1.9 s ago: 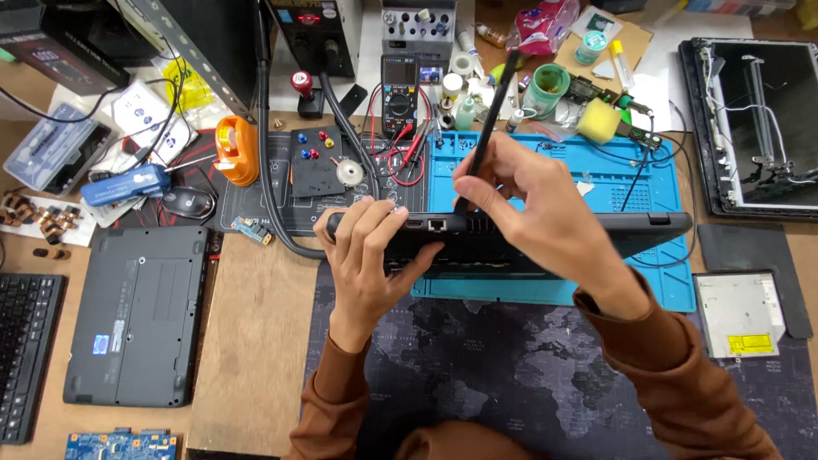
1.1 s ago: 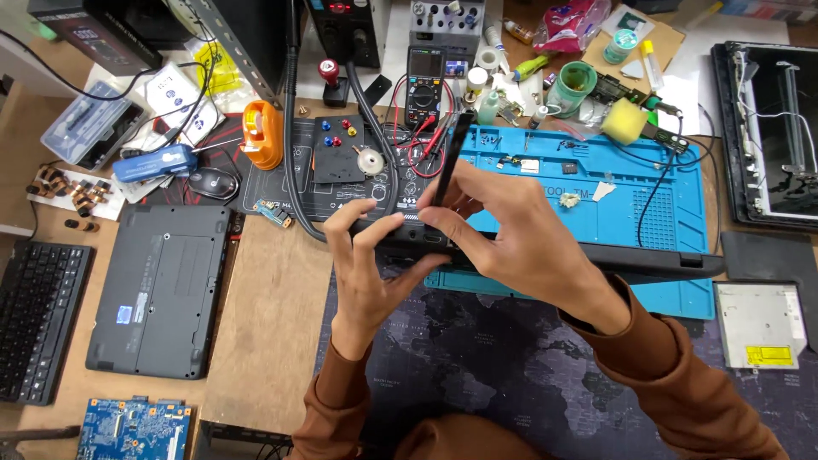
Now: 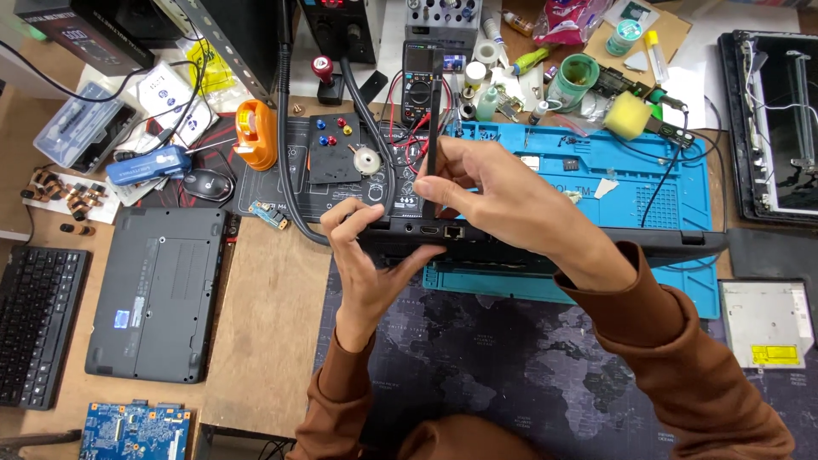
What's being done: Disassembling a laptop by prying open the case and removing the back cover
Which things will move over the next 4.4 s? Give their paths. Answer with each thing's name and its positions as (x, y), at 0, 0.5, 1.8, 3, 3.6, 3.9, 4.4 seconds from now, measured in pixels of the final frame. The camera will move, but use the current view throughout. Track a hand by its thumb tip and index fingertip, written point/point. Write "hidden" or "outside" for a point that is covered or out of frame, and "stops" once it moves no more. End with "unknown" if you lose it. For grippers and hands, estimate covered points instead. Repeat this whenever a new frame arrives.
black laptop with open service bay: (534, 247) (532, 243) (529, 234) (516, 249) (519, 247) (517, 242) (513, 237)
black plastic pry tool: (432, 147) (438, 138) outside outside outside outside (787, 210)
left hand: (440, 244)/(374, 210) (441, 239)/(377, 203) (630, 248)/(620, 205) (439, 186)/(436, 235) (425, 177)/(434, 228) (423, 173)/(432, 226) (427, 160)/(429, 219)
right hand: (410, 185)/(418, 196) (419, 179)/(419, 189) (794, 190)/(776, 186) (787, 226)/(764, 224) (789, 231)/(765, 228) (788, 231)/(768, 231) (742, 225)/(725, 223)

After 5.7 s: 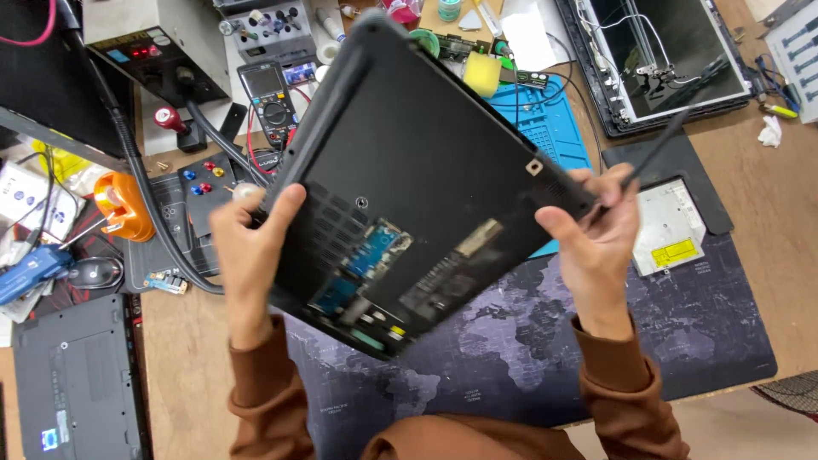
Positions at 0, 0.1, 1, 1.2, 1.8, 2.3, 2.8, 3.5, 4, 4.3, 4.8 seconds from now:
black laptop with open service bay: (409, 192) (414, 198) (333, 285) (328, 289) (347, 289) (351, 286) (352, 282) (347, 265) (346, 269) (347, 241) (334, 239)
black plastic pry tool: (645, 160) (671, 143) (498, 272) (493, 272) (510, 251) (504, 219) (485, 215) (514, 208) (476, 212) (517, 198) (522, 203)
left hand: (299, 187)/(285, 224) (303, 197)/(298, 231) (246, 243)/(236, 269) (250, 210)/(226, 178) (407, 310)/(380, 257) (400, 305)/(376, 260) (401, 298)/(381, 253) (401, 253)/(375, 215) (412, 261)/(385, 216) (390, 220)/(360, 181) (378, 204)/(342, 172)
right hand: (536, 205)/(609, 205) (540, 204)/(619, 205) (427, 373)/(480, 329) (422, 366)/(474, 327) (461, 337)/(496, 305) (461, 250)/(454, 243) (435, 249)/(442, 242) (465, 230)/(470, 234) (460, 229)/(457, 227) (480, 211)/(489, 205) (485, 203)/(490, 203)

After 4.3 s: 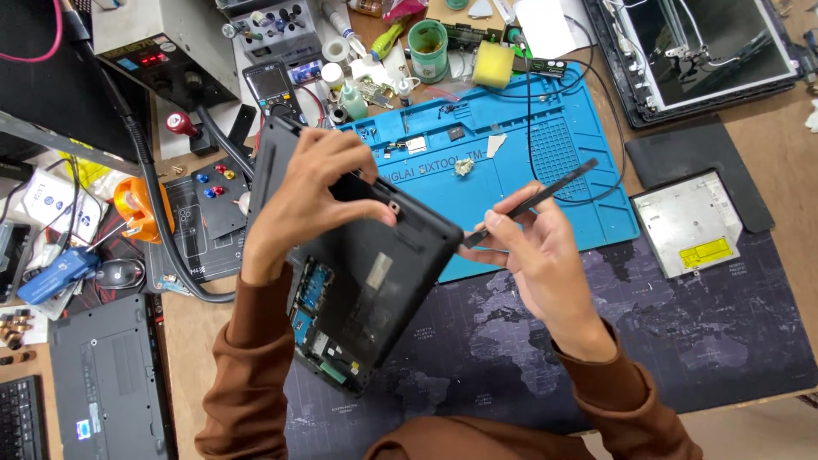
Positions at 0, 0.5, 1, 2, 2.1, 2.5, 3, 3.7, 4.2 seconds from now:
black laptop with open service bay: (351, 249) (338, 248) (338, 246) (401, 298) (397, 298) (392, 297) (392, 300) (396, 300) (405, 300)
black plastic pry tool: (529, 203) (534, 210) (512, 211) (507, 134) (493, 140) (482, 149) (485, 188) (501, 263) (511, 222)
left hand: (395, 227)/(364, 187) (382, 211)/(346, 178) (381, 203)/(343, 171) (378, 156)/(365, 169) (373, 159)/(363, 174) (367, 162)/(358, 175) (367, 160)/(360, 174) (369, 160)/(362, 174) (383, 165)/(372, 177)
right hand: (489, 217)/(500, 210) (493, 210)/(500, 210) (478, 212)/(484, 209) (457, 147)/(468, 142) (444, 149)/(454, 147) (430, 159)/(440, 160) (432, 196)/(443, 196) (447, 274)/(458, 273) (465, 224)/(473, 223)

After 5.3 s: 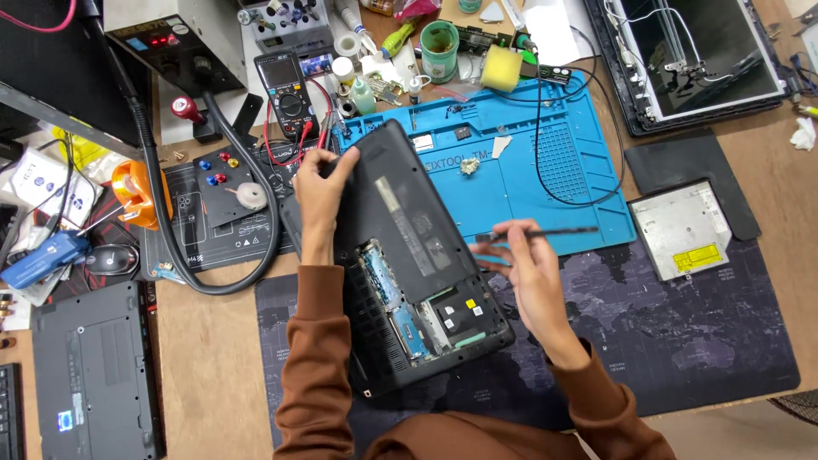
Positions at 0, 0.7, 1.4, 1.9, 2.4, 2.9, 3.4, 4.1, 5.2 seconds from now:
black laptop with open service bay: (390, 262) (394, 259) (386, 205) (393, 208) (390, 211) (382, 202) (379, 197) (372, 198) (387, 185)
black plastic pry tool: (537, 234) (536, 334) (594, 189) (588, 189) (614, 189) (527, 100) (525, 116) (487, 112) (555, 88)
left hand: (359, 152)/(340, 161) (324, 139)/(315, 162) (240, 207)/(263, 224) (316, 216)/(274, 196) (405, 209)/(336, 186) (476, 209)/(418, 162) (472, 174)/(412, 158) (468, 170)/(409, 163) (468, 151)/(412, 137)
right hand: (517, 227)/(501, 235) (486, 330)/(484, 308) (562, 154)/(558, 159) (573, 159)/(560, 175) (570, 130)/(595, 128) (472, 151)/(473, 143) (459, 147)/(468, 137) (442, 147)/(460, 135) (498, 124)/(513, 111)

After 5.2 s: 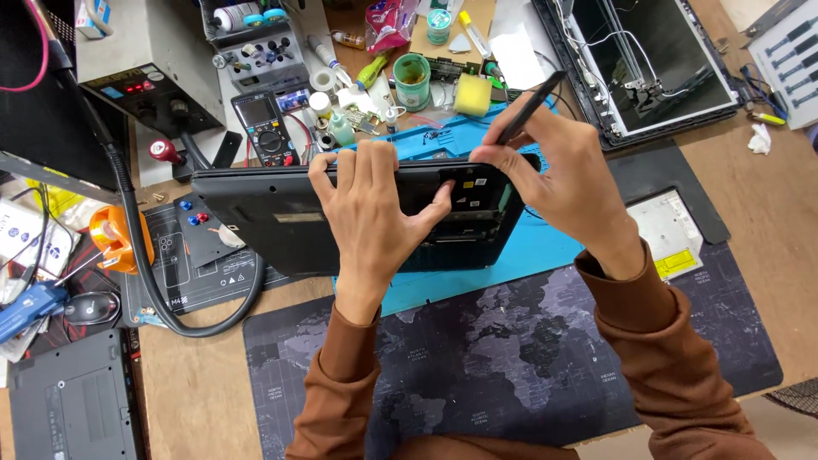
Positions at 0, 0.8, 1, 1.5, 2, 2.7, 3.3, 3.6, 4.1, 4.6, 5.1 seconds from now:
black laptop with open service bay: (371, 215) (369, 213) (373, 212) (374, 210) (374, 206) (375, 210) (369, 217) (388, 224) (411, 306) (369, 279) (382, 296)
black plastic pry tool: (524, 116) (589, 92) (605, 92) (606, 121) (579, 190) (554, 229) (529, 245) (591, 238) (562, 194) (490, 165) (476, 175)
left hand: (447, 176)/(392, 168) (450, 172)/(392, 170) (449, 173)/(392, 171) (447, 166)/(389, 167) (445, 165)/(391, 164) (447, 168)/(393, 167) (441, 165)/(391, 162) (342, 133)/(314, 177) (320, 229)/(330, 239) (275, 245)/(281, 255) (329, 235)/(321, 227)
right hand: (474, 153)/(487, 139) (527, 129)/(539, 124) (542, 124)/(555, 122) (558, 138)/(567, 136) (552, 190)/(554, 192) (547, 229)/(529, 246) (480, 271)/(521, 271) (516, 260)/(566, 260) (524, 231)/(551, 220) (457, 191)/(486, 188) (433, 223)/(473, 214)

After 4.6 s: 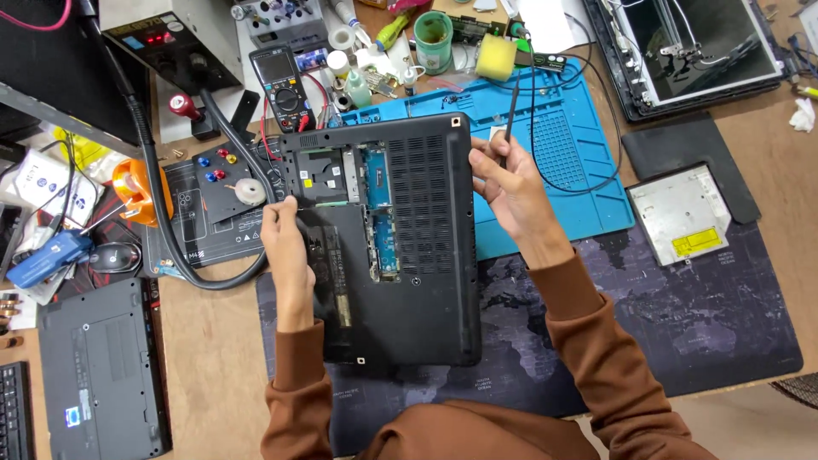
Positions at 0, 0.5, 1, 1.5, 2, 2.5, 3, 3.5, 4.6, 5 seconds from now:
black laptop with open service bay: (380, 240) (392, 257) (368, 270) (342, 272) (298, 261) (313, 266) (318, 267) (302, 265) (314, 268) (368, 268)
black plastic pry tool: (509, 125) (493, 132) (475, 139) (441, 123) (456, 123) (437, 140) (413, 141) (412, 127) (438, 117) (525, 89)
left hand: (288, 204)/(294, 214) (342, 195)/(334, 188) (359, 204)/(375, 187) (379, 256)/(353, 162) (331, 242)/(311, 155) (343, 248)/(323, 162) (348, 249)/(328, 162) (327, 242)/(305, 155) (346, 249)/(324, 163) (417, 268)/(384, 177)
right hand: (473, 152)/(504, 150) (446, 182)/(488, 174) (405, 209)/(450, 174) (369, 194)/(420, 165) (442, 131)/(417, 154) (384, 143)/(374, 143) (364, 143)/(356, 144) (363, 128)/(350, 136) (404, 119)/(384, 130) (504, 83)/(482, 91)

